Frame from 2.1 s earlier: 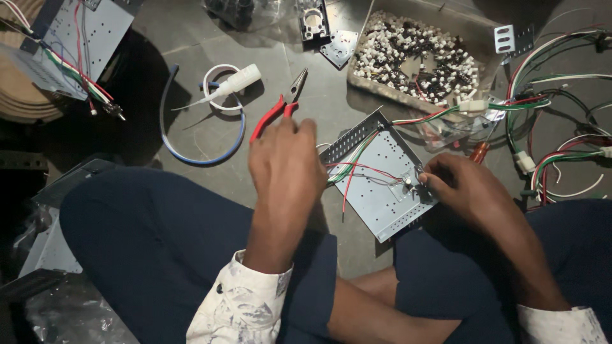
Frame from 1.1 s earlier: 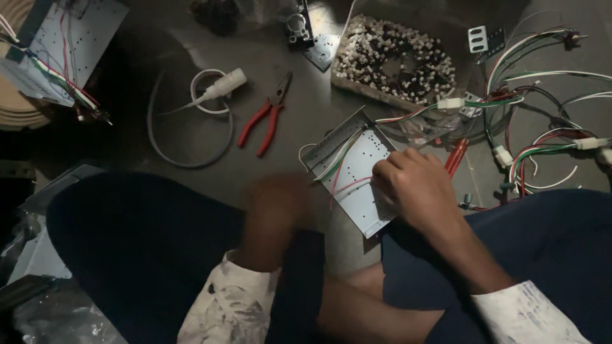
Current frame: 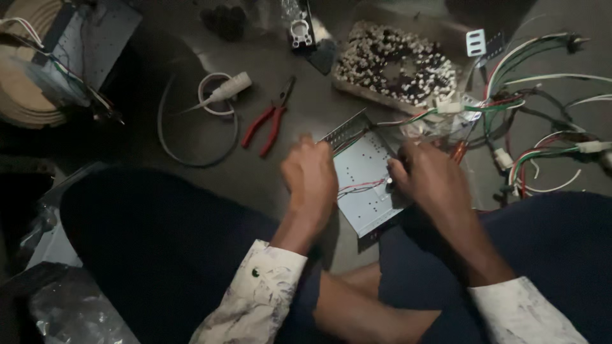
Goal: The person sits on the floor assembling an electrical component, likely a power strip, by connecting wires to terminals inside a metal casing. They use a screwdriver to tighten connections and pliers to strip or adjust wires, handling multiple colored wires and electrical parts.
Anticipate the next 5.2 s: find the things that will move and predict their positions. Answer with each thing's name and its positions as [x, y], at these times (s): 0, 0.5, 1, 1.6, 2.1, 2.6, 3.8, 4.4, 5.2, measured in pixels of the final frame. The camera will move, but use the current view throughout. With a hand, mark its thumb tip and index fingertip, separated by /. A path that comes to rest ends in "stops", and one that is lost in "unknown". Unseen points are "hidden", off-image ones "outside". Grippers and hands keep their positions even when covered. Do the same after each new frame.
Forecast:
metal casing with attached wires: [363, 176] [368, 174] [393, 146] [116, 29] [0, 66] [68, 29] [33, 32] stops
left hand: [321, 157]/[322, 158] [323, 160]/[314, 148] [316, 119]/[311, 110] [139, 102]/[160, 96] [14, 92]/[42, 93] [27, 32]/[35, 34] [215, 85]/[170, 71] [209, 75]/[182, 67] [52, 178]/[31, 173]
right hand: [394, 163]/[408, 156] [401, 156]/[406, 140] [449, 128]/[452, 110] [246, 48]/[245, 36] [264, 137]/[260, 141] [354, 153]/[345, 158] [400, 143]/[402, 137] [402, 146]/[404, 138] [404, 138]/[408, 131]

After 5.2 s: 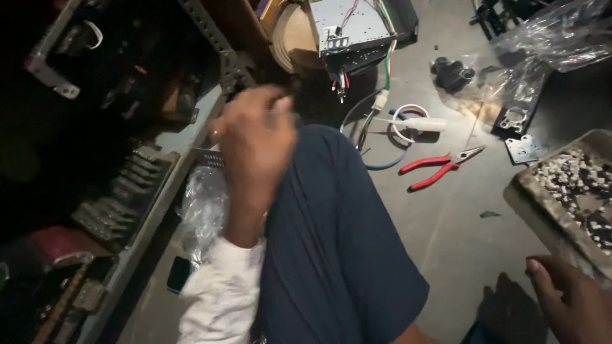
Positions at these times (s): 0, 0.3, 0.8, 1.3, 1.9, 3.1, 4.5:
bare perforated metal casing: [210, 156] [210, 156] [227, 109] [450, 188] [446, 231] [441, 232] [467, 248]
left hand: [285, 106]/[275, 95] [253, 177]/[242, 146] [235, 137]/[208, 128] [420, 274]/[428, 262] [431, 288]/[448, 284] [429, 296]/[446, 288] outside
right hand: [527, 261]/[533, 259] [524, 265]/[528, 260] [511, 269]/[517, 268] outside outside outside outside

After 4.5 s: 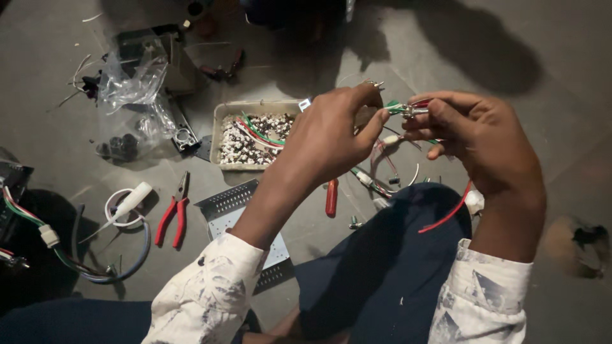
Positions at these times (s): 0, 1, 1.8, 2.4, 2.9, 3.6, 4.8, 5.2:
multicolored wire harness with white connector: [402, 113] [396, 100] [312, 98] [274, 132] [243, 217] [351, 147] [339, 115] [335, 146]
left hand: [385, 115]/[374, 108] [376, 102]/[371, 100] [313, 86]/[320, 77] [209, 103]/[227, 106] [161, 201]/[169, 203] [203, 168]/[208, 183] [233, 265]/[203, 258] [200, 206]/[191, 224]
right hand: [431, 104]/[414, 106] [409, 111]/[414, 89] [503, 101]/[524, 95] [319, 170]/[298, 152] [293, 225]/[286, 207] [352, 138]/[339, 147] [357, 126]/[348, 137] [354, 159]/[354, 167]

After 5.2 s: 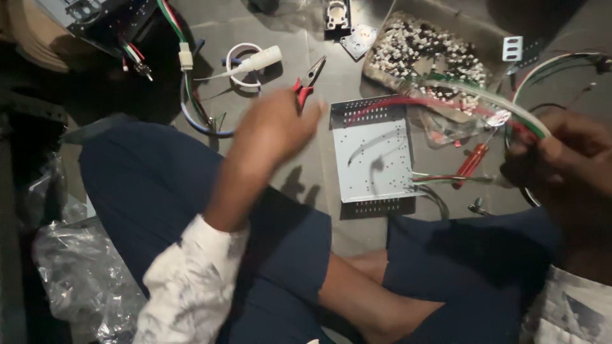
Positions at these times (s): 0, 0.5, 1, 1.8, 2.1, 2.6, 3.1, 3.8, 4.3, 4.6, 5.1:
multicolored wire harness with white connector: [521, 117] [448, 136] [453, 103] [409, 118] [402, 116] [402, 122] [387, 134] [408, 136] [425, 126] [405, 136] [399, 140]
left hand: [323, 103]/[299, 115] [420, 162]/[416, 157] [396, 105]/[399, 128] [362, 122]/[357, 119] [361, 118]/[353, 114] [352, 97]/[352, 103] [306, 141]/[304, 128] [324, 134]/[323, 128] [324, 139]/[325, 129] [337, 138]/[329, 125] [363, 164]/[351, 142]
right hand: [540, 145]/[522, 152] [489, 142]/[473, 155] [509, 109]/[521, 93] [427, 132]/[419, 118] [422, 123]/[415, 117] [422, 131]/[417, 124] [416, 164]/[412, 126] [443, 156]/[441, 144] [462, 141]/[459, 129] [444, 146]/[424, 125] [426, 164]/[419, 133]

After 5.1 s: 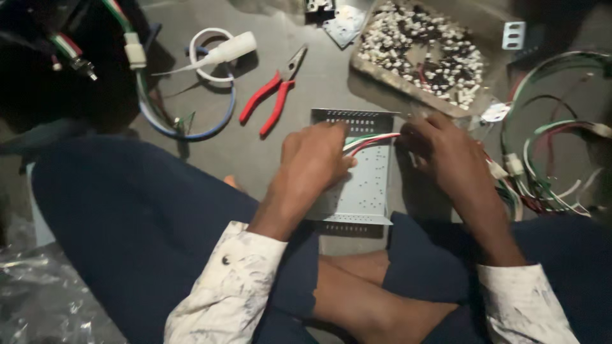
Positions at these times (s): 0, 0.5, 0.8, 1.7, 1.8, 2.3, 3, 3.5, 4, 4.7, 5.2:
multicolored wire harness with white connector: [390, 137] [385, 131] [381, 124] [378, 128] [378, 126] [382, 131] [390, 132] [386, 132] [401, 136] [418, 128] [423, 135]
left hand: [353, 164]/[339, 141] [339, 136]/[337, 126] [334, 126]/[335, 119] [312, 132]/[313, 119] [307, 127]/[308, 116] [337, 142]/[344, 137] [349, 136]/[351, 138] [350, 130]/[351, 132] [352, 128]/[352, 132] [351, 127]/[353, 132] [346, 129]/[350, 132]
right hand: [419, 162]/[411, 129] [406, 141]/[398, 128] [393, 125]/[398, 118] [401, 134]/[410, 124] [401, 135]/[412, 127] [397, 136]/[405, 130] [410, 148]/[409, 141] [394, 139]/[394, 130] [425, 161]/[418, 141] [454, 136]/[453, 125] [467, 158]/[465, 136]

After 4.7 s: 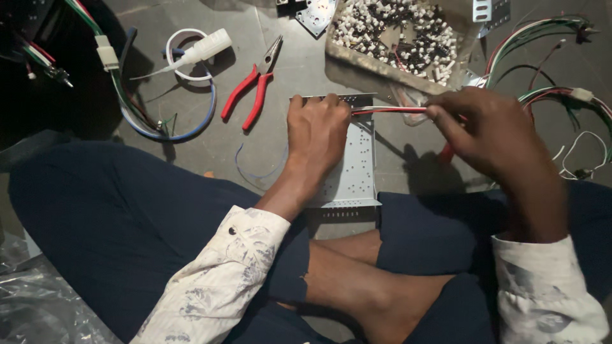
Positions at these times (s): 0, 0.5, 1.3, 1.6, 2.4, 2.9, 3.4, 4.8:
multicolored wire harness with white connector: [402, 110] [407, 117] [373, 118] [367, 117] [364, 115] [364, 116] [365, 116] [369, 117]
left hand: [336, 116]/[339, 121] [332, 118]/[336, 120] [333, 122]/[336, 125] [285, 123]/[292, 112] [286, 132]/[284, 124] [292, 133]/[287, 123] [292, 127]/[292, 119] [342, 157]/[331, 150]
right hand: [436, 113]/[434, 102] [454, 136]/[449, 114] [396, 141]/[386, 109] [395, 138]/[390, 108] [397, 139]/[391, 113] [397, 137]/[392, 112] [393, 133]/[391, 112] [387, 133]/[388, 113]

